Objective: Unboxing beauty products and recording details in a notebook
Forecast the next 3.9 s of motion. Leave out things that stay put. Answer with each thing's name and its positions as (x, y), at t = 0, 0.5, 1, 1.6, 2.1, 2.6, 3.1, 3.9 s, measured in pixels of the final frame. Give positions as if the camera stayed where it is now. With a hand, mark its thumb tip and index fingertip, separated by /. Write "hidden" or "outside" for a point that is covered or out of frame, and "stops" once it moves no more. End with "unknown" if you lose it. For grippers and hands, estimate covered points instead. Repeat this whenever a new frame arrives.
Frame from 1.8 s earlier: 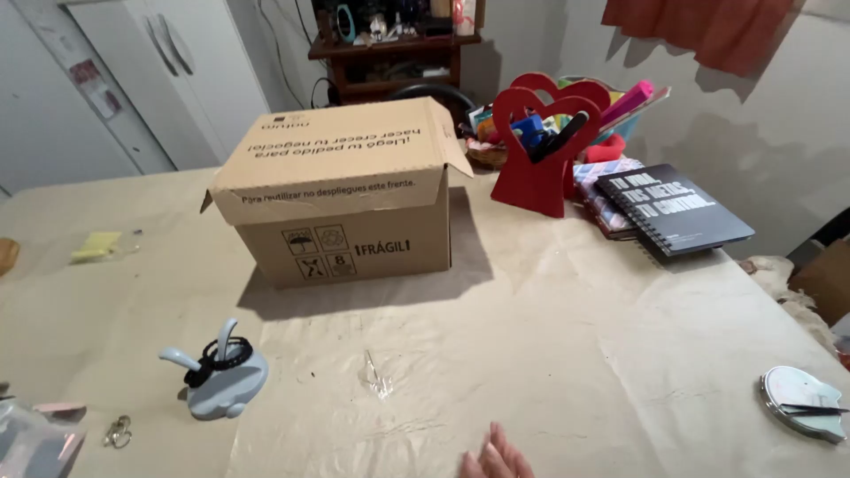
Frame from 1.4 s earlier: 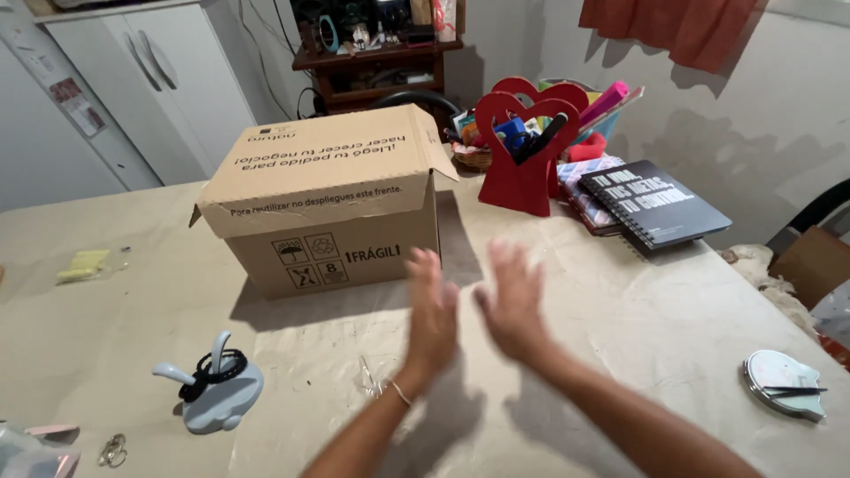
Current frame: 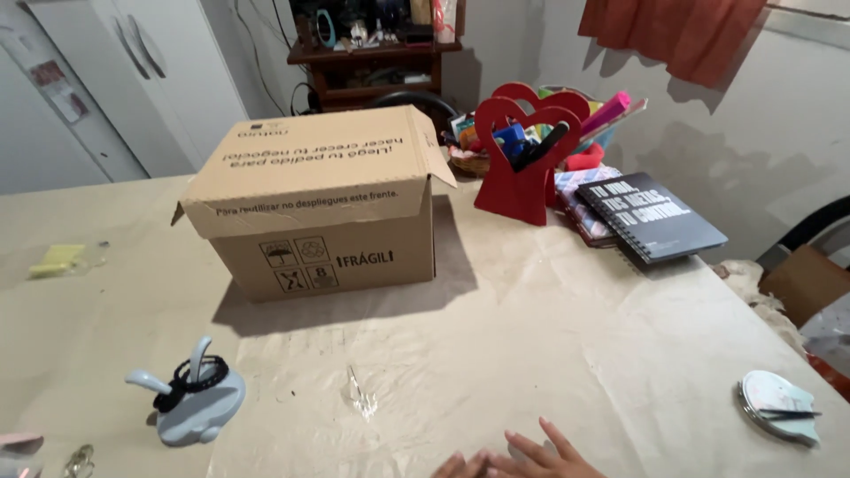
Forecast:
red heart-shaped desk organizer: (526, 159) (526, 159) (526, 159) (528, 148) (533, 146) (543, 172) (539, 142) (523, 144)
right hand: outside/(493, 465) (566, 295)/(557, 264) (604, 157)/(608, 147) (569, 128)/(563, 126) (571, 124)/(570, 127) (575, 190)/(582, 176) (574, 137)/(575, 136) (538, 129)/(556, 119)

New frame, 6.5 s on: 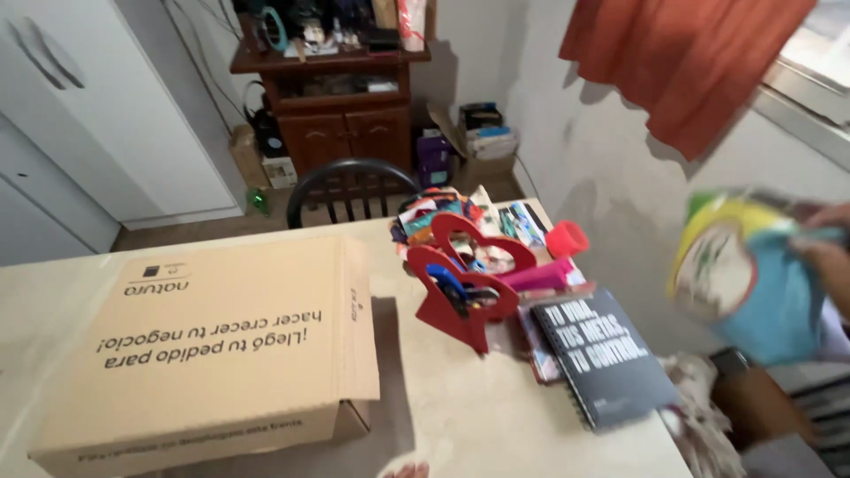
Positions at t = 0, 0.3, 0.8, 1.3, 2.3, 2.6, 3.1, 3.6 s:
colorful pencil pouch: (744, 276) (592, 461) (502, 429) (490, 419) (494, 412) (496, 404) (495, 387) (494, 380)
left hand: outside/(435, 460) outside/(490, 425) (476, 431)/(467, 413) (448, 430)/(448, 424) (446, 461)/(448, 458) (444, 446)/(447, 447) (449, 445)/(455, 444) (458, 448)/(468, 395)
right hand: (794, 241)/(806, 224) (636, 424)/(632, 411) (544, 426)/(560, 431) (518, 477)/(514, 385) (493, 413)/(489, 411) (487, 405)/(490, 402) (490, 413)/(493, 398) (524, 406)/(550, 393)

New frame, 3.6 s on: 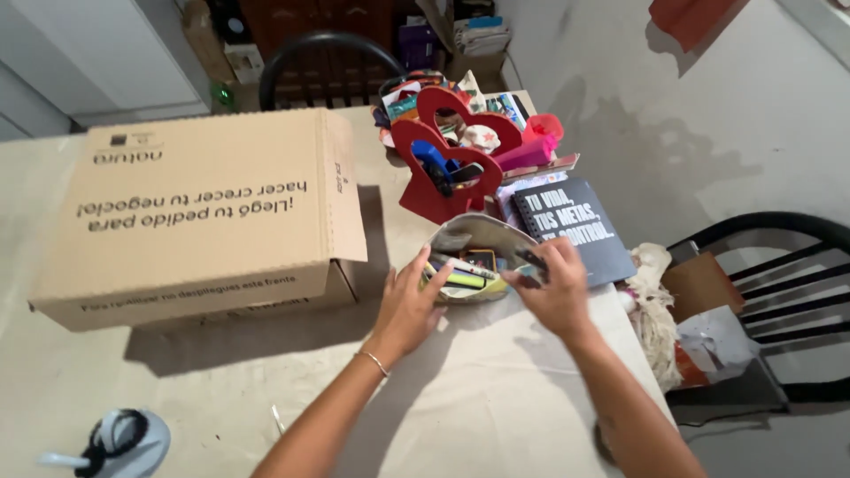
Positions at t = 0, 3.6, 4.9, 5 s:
colorful pencil pouch: (475, 262) (507, 93) stops
black pen: (531, 260) (563, 148) (340, 413) (323, 413)
black spiral notebook with white lettering: (575, 234) (575, 234) (559, 268) (548, 296)
left hand: (443, 309)/(454, 262) (449, 353)/(445, 326) (328, 393)/(344, 385) (315, 395)/(334, 399)
right hand: (504, 270)/(529, 258) (561, 161)/(570, 178) (555, 318)/(558, 312) (540, 356)/(540, 346)

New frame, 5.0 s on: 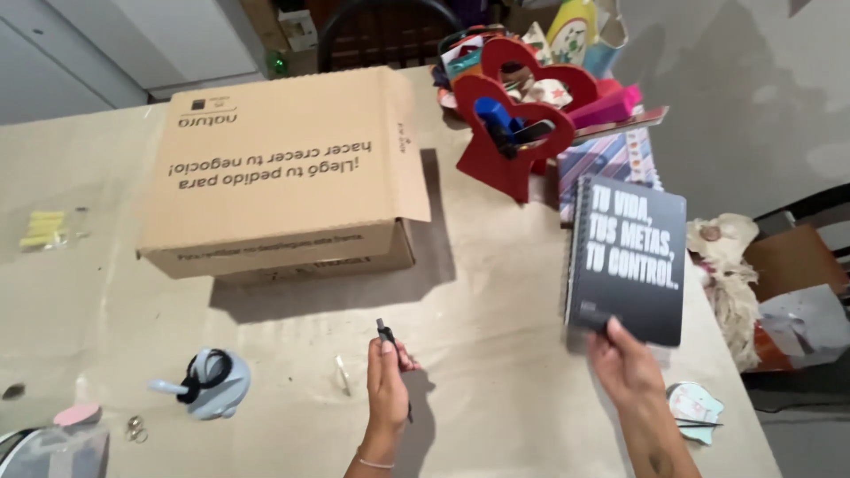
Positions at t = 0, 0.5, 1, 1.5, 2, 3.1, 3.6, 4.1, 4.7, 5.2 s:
black pen: (394, 361) (390, 367) (389, 403) (387, 437) (231, 380) (309, 425) (335, 424) (293, 428) (278, 439) (278, 439)
black spiral notebook with white lettering: (627, 260) (494, 333) (476, 339) (473, 377) (465, 382) (438, 388) (450, 384) (426, 384) (425, 385) (418, 390)
left hand: (387, 344)/(404, 349) (437, 368)/(426, 361) (437, 408)/(422, 387) (433, 447)/(426, 412) (300, 330)/(287, 341) (377, 414)/(352, 416) (398, 409)/(374, 413) (334, 404)/(325, 411) (402, 468)/(409, 424) (436, 456)/(436, 414)
right hand: (611, 322)/(611, 312) (495, 397)/(491, 394) (500, 387)/(521, 371) (500, 417)/(531, 391) (488, 444)/(519, 400) (481, 415)/(507, 387) (510, 398)/(524, 381) (517, 391)/(532, 376) (532, 380)/(535, 372) (484, 422)/(494, 383)

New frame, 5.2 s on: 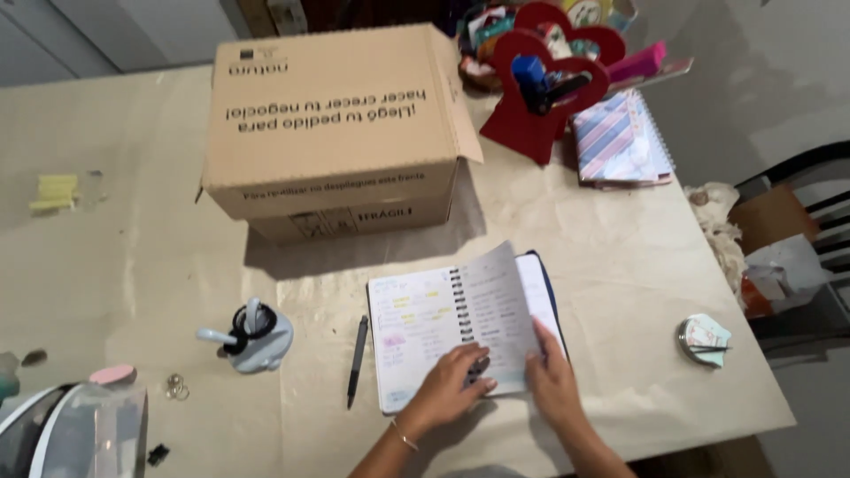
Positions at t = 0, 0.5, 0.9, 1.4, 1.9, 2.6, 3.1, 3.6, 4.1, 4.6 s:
left hand: (493, 382)/(486, 349) (490, 358)/(487, 339) (467, 357)/(473, 341) (464, 360)/(463, 350) (444, 364)/(443, 353) (371, 351)/(378, 347) (400, 357)/(385, 350) (411, 351)/(407, 332) (453, 342)/(453, 323) (435, 344)/(439, 347)
right hand: (531, 353)/(536, 320) (474, 398)/(486, 337) (491, 380)/(485, 330) (549, 324)/(549, 295) (572, 306)/(557, 300) (529, 353)/(517, 332) (540, 345)/(551, 324) (559, 326)/(559, 314) (590, 314)/(567, 309) (589, 312)/(562, 305)

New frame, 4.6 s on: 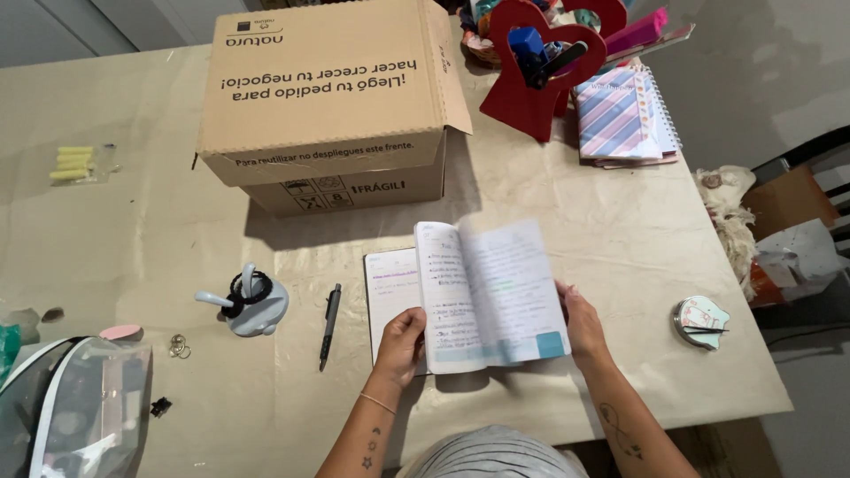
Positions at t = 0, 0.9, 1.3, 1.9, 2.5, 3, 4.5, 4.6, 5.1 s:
left hand: (424, 314)/(429, 317) (432, 317)/(438, 321) (432, 318)/(438, 322) (432, 320)/(436, 323) (397, 317)/(402, 318) (428, 314)/(433, 318) (479, 344)/(473, 356) (487, 343)/(479, 352) (460, 335)/(442, 320)
right hand: (574, 284)/(550, 278) (578, 290)/(553, 284) (560, 293)/(541, 292) (568, 291)/(546, 294) (547, 300)/(545, 312) (566, 290)/(539, 296) (508, 349)/(492, 313) (511, 342)/(497, 312) (531, 315)/(551, 292)

